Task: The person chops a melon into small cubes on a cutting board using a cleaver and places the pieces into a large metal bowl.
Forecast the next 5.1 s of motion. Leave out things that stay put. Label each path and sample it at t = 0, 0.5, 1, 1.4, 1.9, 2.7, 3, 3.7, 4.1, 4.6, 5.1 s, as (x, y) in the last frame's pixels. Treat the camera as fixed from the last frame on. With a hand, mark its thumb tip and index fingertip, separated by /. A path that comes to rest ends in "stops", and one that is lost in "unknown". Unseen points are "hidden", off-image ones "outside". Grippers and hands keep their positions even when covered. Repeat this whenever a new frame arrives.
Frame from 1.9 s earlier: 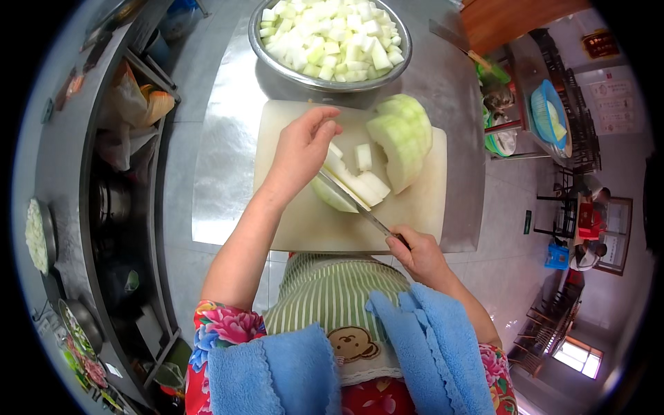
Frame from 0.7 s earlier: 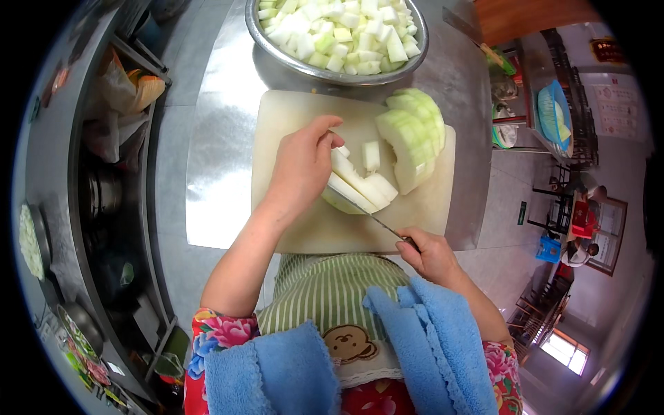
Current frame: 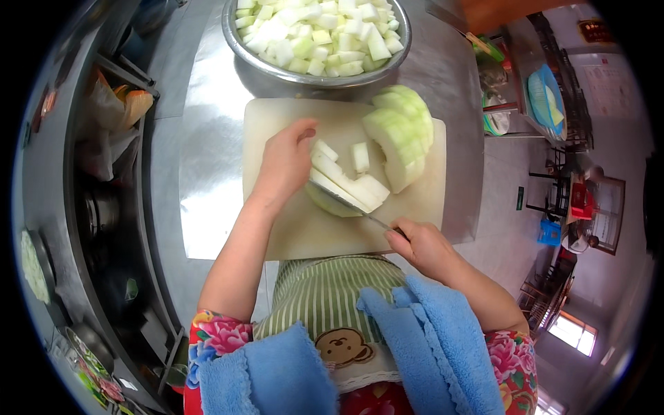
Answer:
steel cleaver with dark handle: (355, 209) (350, 207) (331, 195) (335, 196) (447, 173) (432, 172) stops
pale melon section cut in strips: (345, 189) (346, 188) (337, 183) (336, 182) (344, 185) (333, 184) (331, 185) (332, 185) (340, 188) (334, 194) (326, 197)
small white melon chunk: (360, 158) (360, 158) (360, 158) (360, 158) (360, 158) (360, 158) (360, 158) (334, 143) hidden hidden hidden
left hand: (304, 138)/(312, 125) (304, 141)/(311, 122) (329, 224)/(340, 213) (327, 222)/(338, 212) (328, 215)/(355, 178) (322, 144)/(320, 136) (321, 144)/(319, 142) (313, 152)/(313, 132) (316, 194)/(332, 136) (306, 192)/(334, 172) (300, 211)/(315, 181)
right hand: (387, 238)/(394, 238) (375, 232)/(381, 229) (371, 230)/(375, 226) (383, 241)/(381, 234) (434, 230)/(443, 220) (415, 210)/(426, 205) (370, 171)/(373, 164) (337, 154)/(337, 135) (365, 163)/(378, 134) (337, 219)/(364, 172) (341, 214)/(340, 173)

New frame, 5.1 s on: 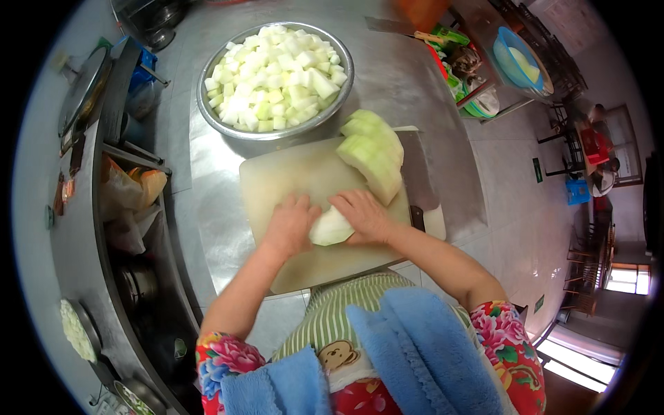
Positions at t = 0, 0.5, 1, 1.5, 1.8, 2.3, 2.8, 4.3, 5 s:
steel cleaver with dark handle: (417, 178) (417, 178) (412, 172) (423, 170) (448, 197) (372, 201) (361, 201) (345, 195) (345, 195)
pale melon section cut in strips: (331, 226) (324, 217) (312, 223) (312, 223) (312, 223) (324, 217) stops
left hand: (308, 243)/(314, 214) (329, 259)/(302, 211) (362, 203)/(396, 178) (362, 196)/(388, 166) (379, 196)/(404, 150) (346, 245)/(318, 199) (353, 233)/(314, 196) (351, 231)/(316, 200) (349, 237)/(311, 206)
right hand: (345, 237)/(331, 201) (355, 228)/(351, 197) (397, 231)/(410, 198) (420, 223)/(427, 198) (439, 232)/(455, 209) (407, 253)/(408, 242) (405, 243)/(410, 239) (385, 231)/(393, 231) (394, 235)/(402, 235)

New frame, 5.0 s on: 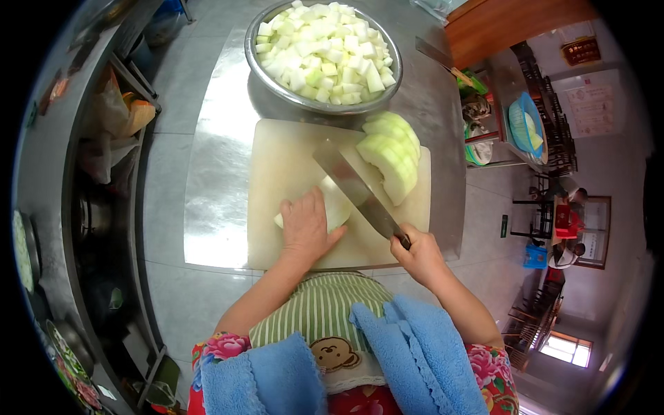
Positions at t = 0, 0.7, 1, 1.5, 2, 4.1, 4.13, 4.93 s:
steel cleaver with dark handle: (354, 188) (339, 191) (341, 196) (341, 129) (357, 106) (362, 212) (361, 212) (337, 208)
pale melon section cut in strips: (323, 207) (322, 211) (325, 208) (317, 219) (317, 219) (325, 215) (325, 216) (319, 221)
bunch of melon cubes: hidden (348, 190) (348, 190) (349, 112) (346, 67) hidden hidden hidden
left hand: (341, 230)/(315, 189) (342, 227)/(323, 196) (330, 216)/(314, 187) (396, 176)/(407, 142) (358, 81)/(369, 75) (323, 240)/(313, 205) (323, 240)/(313, 205) (326, 241)/(320, 207)
right hand: (393, 239)/(398, 241) (369, 232)/(374, 233) (370, 237)/(374, 234) (405, 176)/(410, 160) (405, 133)/(404, 117) (395, 261)/(399, 261) (395, 262)/(399, 262) (372, 252)/(377, 254)

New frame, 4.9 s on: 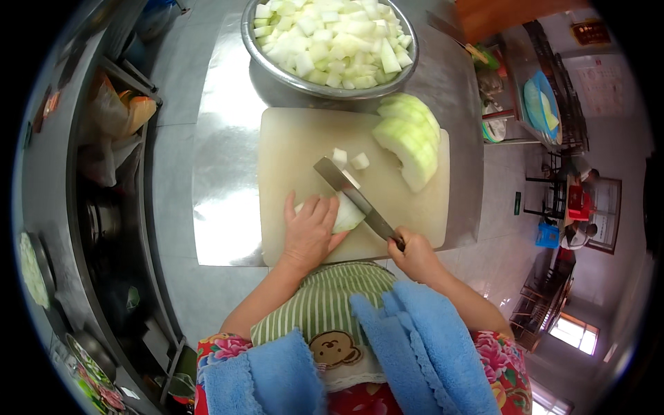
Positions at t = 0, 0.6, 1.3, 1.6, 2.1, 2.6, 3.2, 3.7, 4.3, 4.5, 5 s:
steel cleaver with dark handle: (354, 197) (359, 206) (352, 193) (349, 211) (336, 201) (326, 207) (337, 69) (350, 91) (370, 180) (348, 206) (342, 214)
pale melon section cut in strips: (335, 214) (333, 216) (329, 216) (326, 218) (324, 218) (319, 220) stops
bunch of melon cubes: hidden hidden hidden (361, 203) (361, 203) (362, 219) (372, 61) (349, 39) hidden hidden hidden
left hand: (344, 233)/(335, 198) (341, 235)/(332, 207) (332, 238)/(323, 212) (330, 236)/(323, 215) (331, 235)/(325, 215) (288, 230)/(274, 205) (393, 101)/(416, 79) (358, 48)/(381, 33) (297, 182)/(290, 159) (311, 225)/(296, 201) (314, 225)/(301, 204)
right hand: (392, 243)/(397, 244) (402, 260)/(407, 262) (392, 248)/(397, 247) (396, 265)/(400, 264) (376, 248)/(382, 250) (386, 246)/(389, 237) (416, 108)/(418, 99) (423, 123)/(422, 108) (404, 237)/(409, 234) (392, 258)/(397, 256) (385, 268)/(391, 268)

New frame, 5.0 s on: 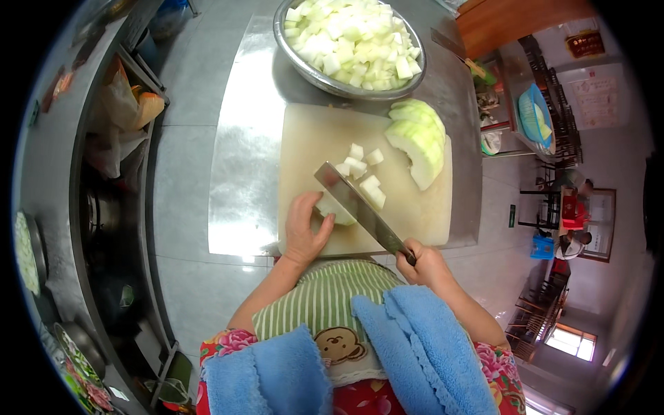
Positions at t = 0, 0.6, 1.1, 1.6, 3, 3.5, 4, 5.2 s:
steel cleaver with dark handle: (358, 206) (341, 196) (351, 188) (347, 205) (368, 182) (374, 218) (400, 212) (373, 223)
pale melon section cut in strips: (334, 210) (334, 210) (334, 207) (329, 211) (346, 207) (362, 182) (352, 189) (368, 208)
left hand: (331, 216)/(320, 195) (334, 218)/(323, 195) (326, 219)/(311, 197) (328, 218)/(315, 198) (331, 181)/(319, 152) (371, 180)/(379, 165) (330, 173)/(333, 151) (357, 205)/(359, 182)
right hand: (399, 258)/(404, 258) (371, 243)/(377, 245) (392, 243)/(398, 246) (391, 258)/(397, 260) (410, 224)/(418, 217) (425, 232)/(426, 226) (406, 259)/(406, 265) (352, 269)/(352, 275)

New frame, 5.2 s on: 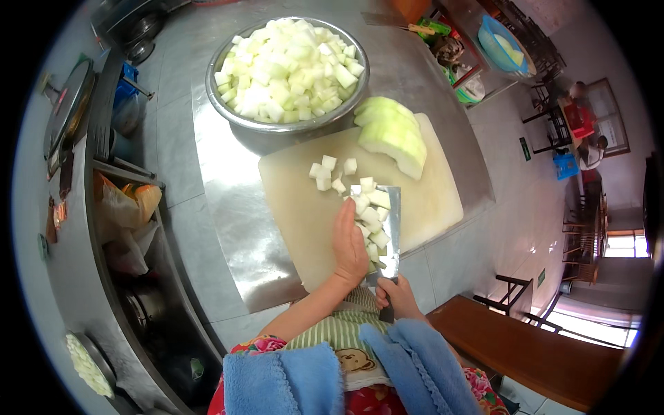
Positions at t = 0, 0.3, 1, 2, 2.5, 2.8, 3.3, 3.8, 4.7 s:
steel cleaver with dark handle: (382, 230) (386, 196) (310, 68) (394, 212) (383, 215) (385, 218) (380, 210) (370, 207) (396, 214)
pale melon section cut in strips: (370, 220) (370, 183) (289, 61) hidden hidden hidden hidden hidden hidden
left hand: (355, 226)/(350, 202) (351, 191)/(344, 163) (315, 75)/(311, 50) (326, 172)/(326, 154) (330, 180)/(333, 173) (343, 188)/(340, 178) (345, 196)/(340, 187) (337, 189)/(333, 176) (315, 173)/(326, 168)
right hand: (378, 280)/(381, 285) (383, 254)/(386, 257) (303, 108)/(310, 111) (412, 257)/(412, 259) (394, 260)/(396, 263) (395, 264)/(397, 267) (407, 265)/(412, 265) (398, 252)/(403, 250) (409, 263)/(411, 263)

